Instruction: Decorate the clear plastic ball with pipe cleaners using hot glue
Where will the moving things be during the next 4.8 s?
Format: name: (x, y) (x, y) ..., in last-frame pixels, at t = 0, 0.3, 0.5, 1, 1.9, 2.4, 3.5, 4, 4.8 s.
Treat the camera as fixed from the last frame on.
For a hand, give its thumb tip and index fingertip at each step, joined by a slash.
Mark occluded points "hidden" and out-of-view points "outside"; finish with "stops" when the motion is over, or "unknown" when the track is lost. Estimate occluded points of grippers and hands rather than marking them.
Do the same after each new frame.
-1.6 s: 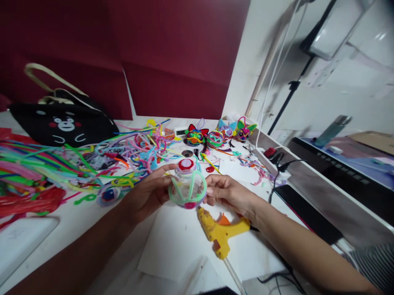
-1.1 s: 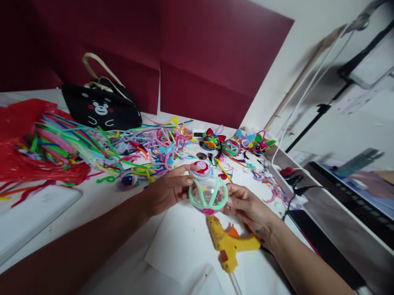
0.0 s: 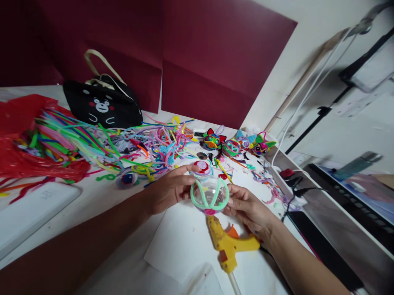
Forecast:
clear plastic ball with green pipe cleaners: (209, 193) (210, 194) (211, 194) (215, 194) (211, 192) (210, 193) (202, 187) stops
left hand: (196, 181)/(199, 170) (197, 180)/(200, 171) (197, 178)/(199, 172) (198, 175)/(205, 177) (204, 179)/(210, 182) (205, 181)/(208, 182) (207, 185)/(201, 178) (203, 179)/(200, 179) (204, 179)/(199, 180)
right hand: (227, 202)/(224, 199) (228, 203)/(223, 199) (230, 204)/(224, 201) (233, 208)/(227, 204) (224, 205)/(224, 203) (223, 204)/(222, 201) (210, 183)/(208, 184) (209, 183)/(209, 185) (210, 182)/(207, 180)

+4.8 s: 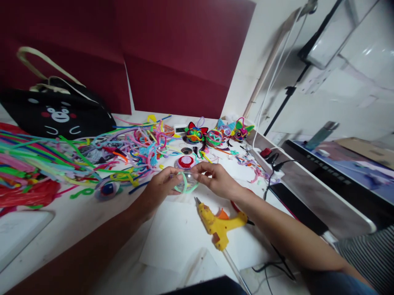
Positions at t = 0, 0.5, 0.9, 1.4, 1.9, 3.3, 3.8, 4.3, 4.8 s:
yellow hot glue gun: (215, 225) (215, 225) (215, 225) (216, 225) (221, 216) (214, 189) stops
right hand: (193, 175)/(191, 175) (239, 221)/(220, 203) (239, 233)/(215, 213) (232, 230)/(217, 220) (238, 228)/(220, 212) (222, 210)/(211, 198) (222, 210)/(212, 198) (222, 211)/(213, 200) (220, 215)/(214, 201)

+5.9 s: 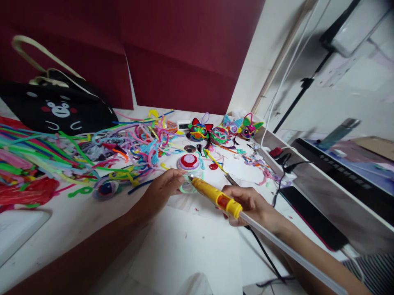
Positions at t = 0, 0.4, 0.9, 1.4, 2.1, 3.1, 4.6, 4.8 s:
yellow hot glue gun: (220, 198) (220, 198) (222, 199) (221, 198) (224, 200) (223, 202) (226, 202) (227, 203)
right hand: (228, 226)/(220, 208) (227, 225)/(220, 207) (231, 228)/(222, 208) (230, 227)/(222, 207) (233, 229)/(222, 209) (232, 230)/(223, 210) (235, 229)/(225, 211) (235, 231)/(224, 209)

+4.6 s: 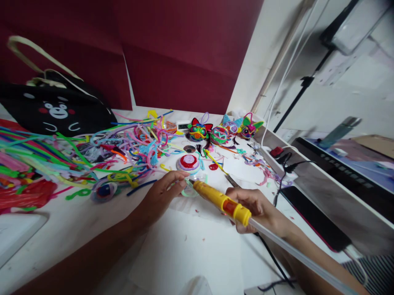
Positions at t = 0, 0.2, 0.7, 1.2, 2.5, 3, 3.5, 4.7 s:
clear plastic ball with green pipe cleaners: (189, 186) (189, 186) (191, 185) (184, 176) (182, 179) stops
yellow hot glue gun: (226, 204) (227, 205) (237, 202) (224, 221) (221, 220) stops
left hand: (187, 179)/(188, 183) (187, 179)/(189, 181) (187, 179)/(189, 180) (178, 170)/(179, 175) (180, 173)/(180, 175) (180, 174)/(181, 173) (181, 175)/(181, 177) (182, 174)/(181, 177)
right hand: (236, 231)/(225, 212) (235, 234)/(224, 211) (247, 233)/(225, 204) (236, 238)/(225, 218) (188, 181)/(188, 183) (190, 180)/(188, 183) (190, 181)/(189, 184) (196, 187)/(186, 178)

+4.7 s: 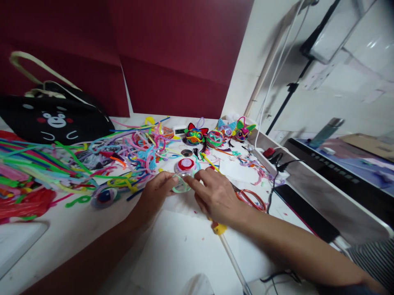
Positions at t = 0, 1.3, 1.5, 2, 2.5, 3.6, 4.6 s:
clear plastic ball with green pipe cleaners: (181, 183) (190, 185) (191, 186) (193, 191) (195, 192) (195, 194) (202, 188)
left hand: (181, 177)/(179, 180) (180, 176)/(189, 176) (181, 178)/(190, 178) (183, 183)/(195, 184) (186, 184)/(199, 184) (184, 183)/(197, 186) (183, 181)/(197, 179)
right hand: (194, 188)/(185, 180) (209, 184)/(205, 185) (209, 186)/(205, 188) (212, 190)/(209, 192) (211, 192)/(210, 190) (212, 193)/(211, 195) (221, 191)/(215, 188)

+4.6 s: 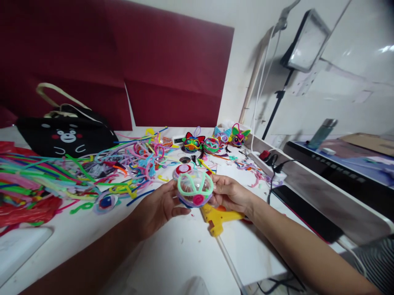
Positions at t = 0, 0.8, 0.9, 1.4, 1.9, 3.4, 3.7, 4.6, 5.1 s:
clear plastic ball with green pipe cleaners: (195, 188) (194, 194) (194, 194) (195, 184) (194, 181) (171, 168) (172, 170) (173, 170) (176, 173)
left hand: (178, 182)/(192, 180) (181, 184)/(194, 186) (180, 185)/(194, 186) (183, 188)/(190, 182) (181, 187)/(184, 187) (160, 175)/(161, 175) (160, 176)/(163, 175) (162, 178)/(165, 177) (164, 178)/(166, 178)
right hand: (212, 189)/(209, 188) (212, 191)/(208, 191) (213, 191)/(208, 190) (216, 185)/(212, 185) (212, 183)/(209, 182) (212, 184)/(214, 186) (225, 181)/(219, 180) (231, 174)/(225, 174) (228, 177)/(223, 177)

